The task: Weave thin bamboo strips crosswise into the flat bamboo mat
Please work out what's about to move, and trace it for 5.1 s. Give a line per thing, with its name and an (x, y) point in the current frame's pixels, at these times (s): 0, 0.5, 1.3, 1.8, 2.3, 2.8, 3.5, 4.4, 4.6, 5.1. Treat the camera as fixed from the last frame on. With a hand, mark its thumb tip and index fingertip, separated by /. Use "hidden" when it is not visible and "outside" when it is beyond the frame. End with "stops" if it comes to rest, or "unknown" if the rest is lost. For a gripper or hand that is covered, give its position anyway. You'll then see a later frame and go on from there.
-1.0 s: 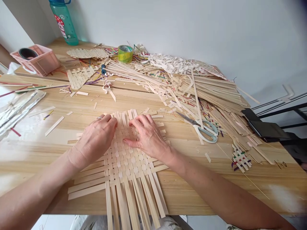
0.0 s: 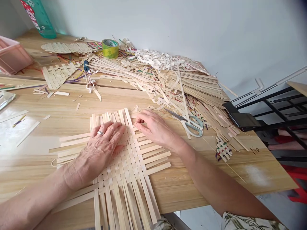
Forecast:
left hand: (121, 141)/(124, 129) (120, 142)/(124, 130) (89, 130)/(92, 132) (86, 135)/(82, 142) (86, 138)/(83, 144) (87, 139)/(80, 145) (112, 136)/(115, 134) (115, 134)/(117, 133) (115, 134)/(116, 133) (105, 127)/(111, 118)
right hand: (137, 123)/(139, 127) (136, 124)/(139, 129) (109, 143)/(107, 135) (110, 143)/(100, 132) (109, 144)/(99, 133) (108, 144)/(99, 133) (125, 132)/(124, 131) (120, 132)/(123, 130) (120, 132)/(123, 130) (130, 122)/(127, 122)

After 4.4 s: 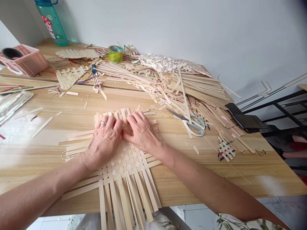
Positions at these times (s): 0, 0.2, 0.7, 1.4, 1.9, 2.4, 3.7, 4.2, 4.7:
woven bamboo mat: (121, 158) (121, 158) (118, 152) (116, 153) (111, 145) (137, 139) (115, 152) (116, 178) (118, 159)
left hand: (119, 130)/(121, 130) (118, 131)/(120, 130) (110, 123)/(115, 115) (105, 119)/(101, 118) (89, 110)/(84, 105) (44, 142)/(69, 134) (90, 131)/(84, 130) (98, 153)/(93, 148) (94, 139)/(93, 132)
right hand: (123, 129)/(126, 127) (123, 129)/(126, 127) (133, 119)/(130, 118) (148, 188)/(151, 176) (148, 195)/(155, 165) (187, 147)/(181, 133) unknown

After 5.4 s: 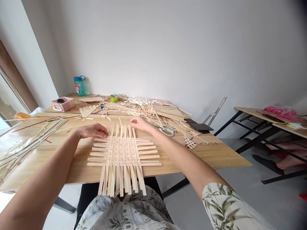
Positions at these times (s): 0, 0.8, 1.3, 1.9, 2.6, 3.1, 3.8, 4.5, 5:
woven bamboo mat: (122, 152) (124, 149) (128, 148) stops
short bamboo strip: hidden (131, 112) (118, 130) (121, 130) (124, 129) (127, 131) (126, 131) (126, 133) (127, 130)
left hand: (106, 138)/(107, 139) (110, 135)/(109, 135) (112, 131)/(110, 132) (120, 129)/(116, 135) unknown
right hand: (130, 124)/(130, 124) (130, 106)/(131, 106) (127, 129)/(121, 129) (127, 131)/(122, 130) (136, 129)/(134, 129) (140, 131)/(139, 134) (143, 131)/(141, 133) (144, 132)/(146, 136) (143, 129)/(145, 132)

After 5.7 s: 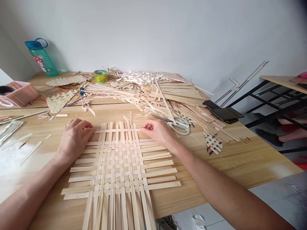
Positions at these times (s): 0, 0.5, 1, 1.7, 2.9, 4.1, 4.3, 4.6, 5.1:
short bamboo strip: (118, 130) (123, 130) (124, 130) (117, 131) (91, 115) stops
long bamboo strip: hidden hidden hidden hidden hidden (106, 140) (112, 142) (116, 139) (116, 134)
left hand: (92, 128)/(92, 129) (108, 146)/(116, 133) (112, 151)/(118, 136) (114, 155)/(119, 137) (75, 124)/(79, 123) (67, 116)/(86, 120) (84, 127)/(91, 129) (97, 142)/(97, 140) (92, 140)/(95, 139)
right hand: (142, 129)/(144, 131) (141, 129)/(144, 131) (151, 118)/(150, 118) (131, 154)/(126, 134) (151, 121)/(146, 118) (144, 142)/(148, 143) (144, 140)/(148, 143) (142, 139)/(147, 144) (144, 133)/(147, 138)

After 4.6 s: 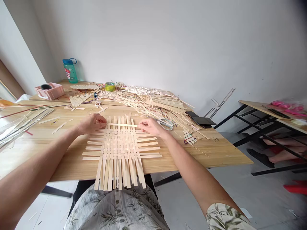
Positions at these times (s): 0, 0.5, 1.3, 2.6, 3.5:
woven bamboo mat: (121, 144) (121, 144) (121, 144) (121, 144) (120, 154)
long bamboo strip: (120, 125) (120, 122) (119, 126) (120, 129) (120, 132)
right hand: (138, 126)/(141, 131) (140, 122)/(141, 127) (139, 127)/(140, 130) (134, 127)/(136, 130) (134, 125)/(132, 122)

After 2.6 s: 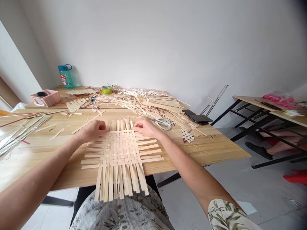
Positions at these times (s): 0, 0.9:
woven bamboo mat: (120, 149) (120, 158)
right hand: (133, 129)/(135, 132) (132, 127)/(130, 124)

